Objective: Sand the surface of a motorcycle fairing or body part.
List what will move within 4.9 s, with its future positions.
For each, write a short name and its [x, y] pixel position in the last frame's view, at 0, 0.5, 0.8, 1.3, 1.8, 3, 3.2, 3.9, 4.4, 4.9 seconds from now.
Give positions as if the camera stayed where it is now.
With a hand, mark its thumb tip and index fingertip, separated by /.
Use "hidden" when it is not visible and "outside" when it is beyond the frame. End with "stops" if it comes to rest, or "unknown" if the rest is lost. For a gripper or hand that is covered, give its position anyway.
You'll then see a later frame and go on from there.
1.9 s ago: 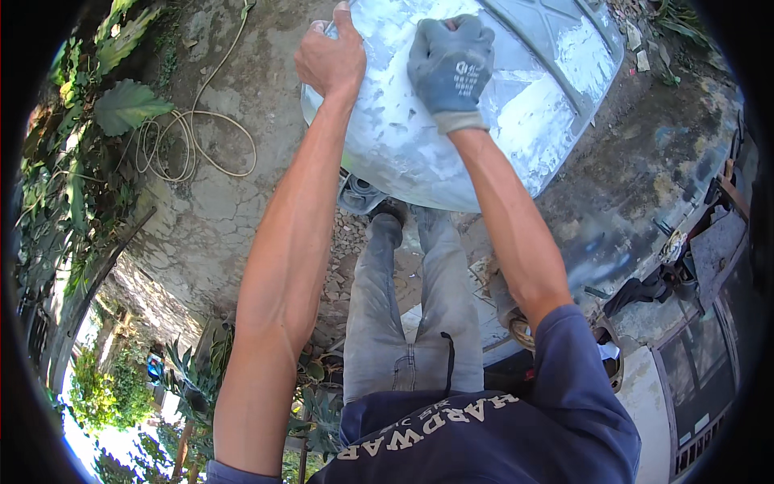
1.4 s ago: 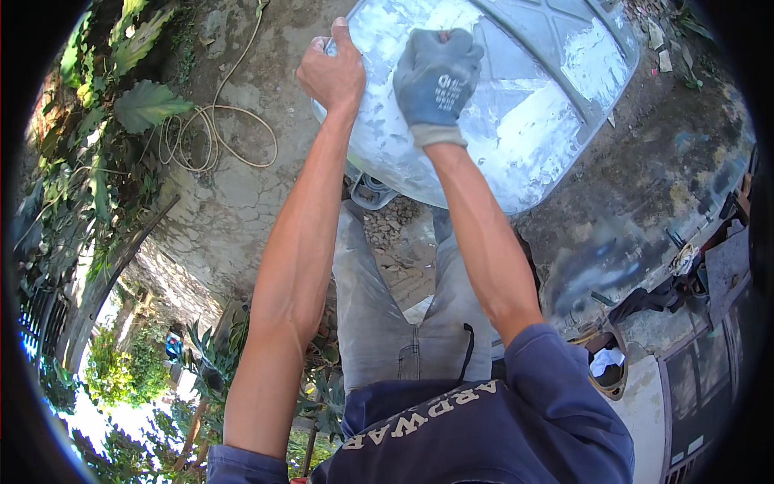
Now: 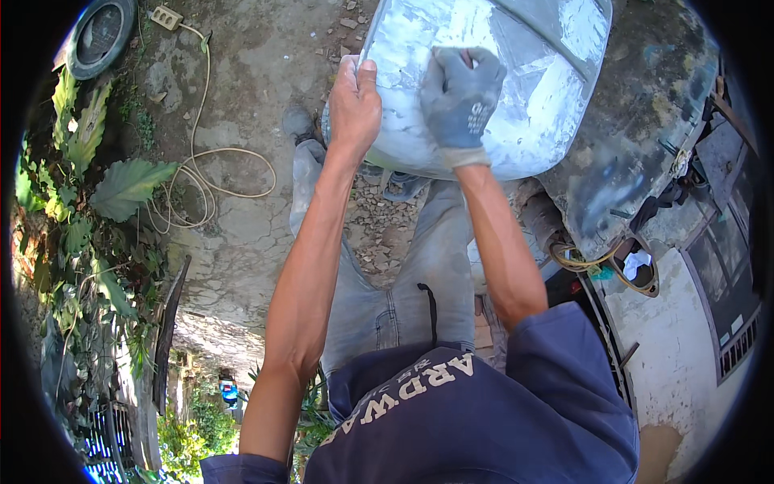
sanding block with reddish sandpaper: [464, 59] [493, 12] [510, 94] [500, 127] [499, 123] [496, 161] [496, 159] [506, 146] [515, 154] [509, 169]
left hand: [367, 64]/[373, 71] [372, 53]/[372, 58] [434, 84]/[393, 48] [508, 134]/[477, 103] [510, 127]/[471, 102] [513, 167]/[519, 134] [512, 165]/[518, 134] [505, 150]/[492, 119] [521, 151]/[505, 122] [515, 165]/[503, 142]
right hand: [438, 57]/[440, 61] [462, 1]/outside [532, 88]/[506, 75] [528, 137]/[511, 121] [531, 143]/[531, 125] [529, 149]/[517, 133] [529, 146]/[513, 130] [526, 147]/[520, 133] [538, 153]/[526, 129] [533, 163]/[507, 145]

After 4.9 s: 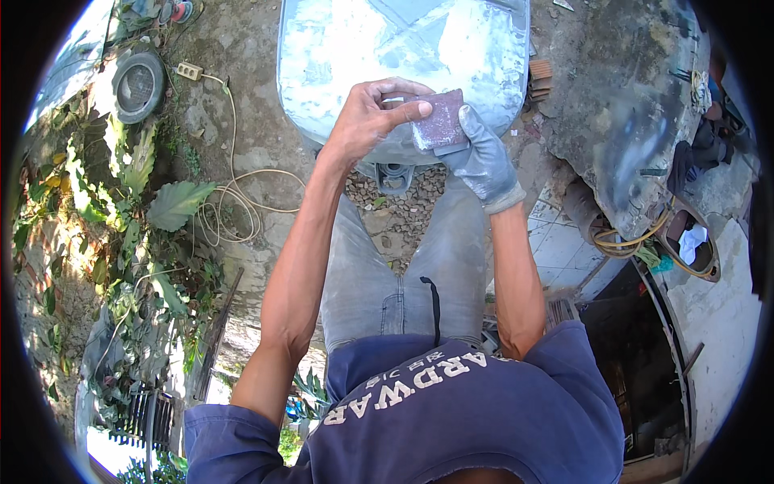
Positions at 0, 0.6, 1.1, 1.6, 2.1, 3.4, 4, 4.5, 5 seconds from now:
sanding block with reddish sandpaper: [440, 122] [442, 128] [500, 69] [501, 33] [482, 71] [513, 27] [511, 77] [527, 46] [475, 58]
left hand: [433, 113]/[425, 98] [434, 112]/[429, 98] [372, 48]/[344, 30] [365, 31]/[316, 19] [353, 38]/[307, 27] [368, 30]/[321, 18] unknown
right hand: [466, 109]/[437, 101] [473, 113]/[440, 102] [486, 71]/[494, 65] [490, 48]/[491, 38] [472, 76]/[473, 70] [493, 47]/[496, 41] [502, 87]/[502, 79] [516, 60]/[516, 50] [471, 59]/[474, 54]

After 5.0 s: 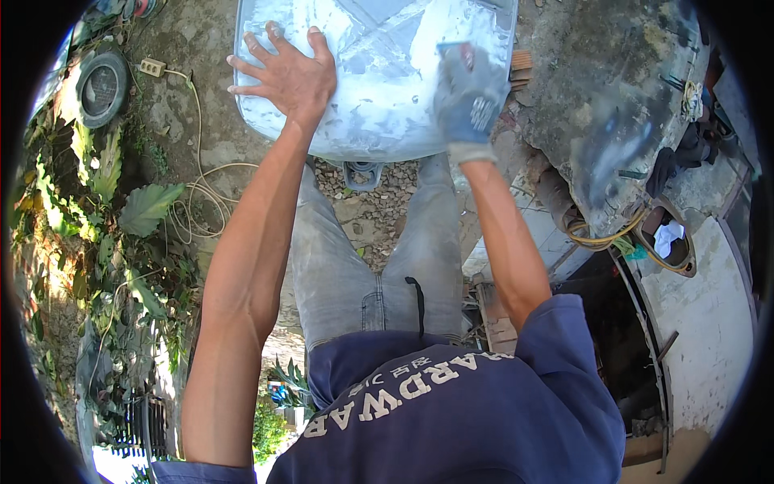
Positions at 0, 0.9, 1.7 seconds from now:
sanding block with reddish sandpaper: [456, 57] [443, 21] [217, 177]
left hand: [318, 32]/[266, 22] [302, 67]/[261, 55] [220, 170]/[223, 176]
right hand: [451, 58]/[455, 52] [438, 19]/[442, 10] outside

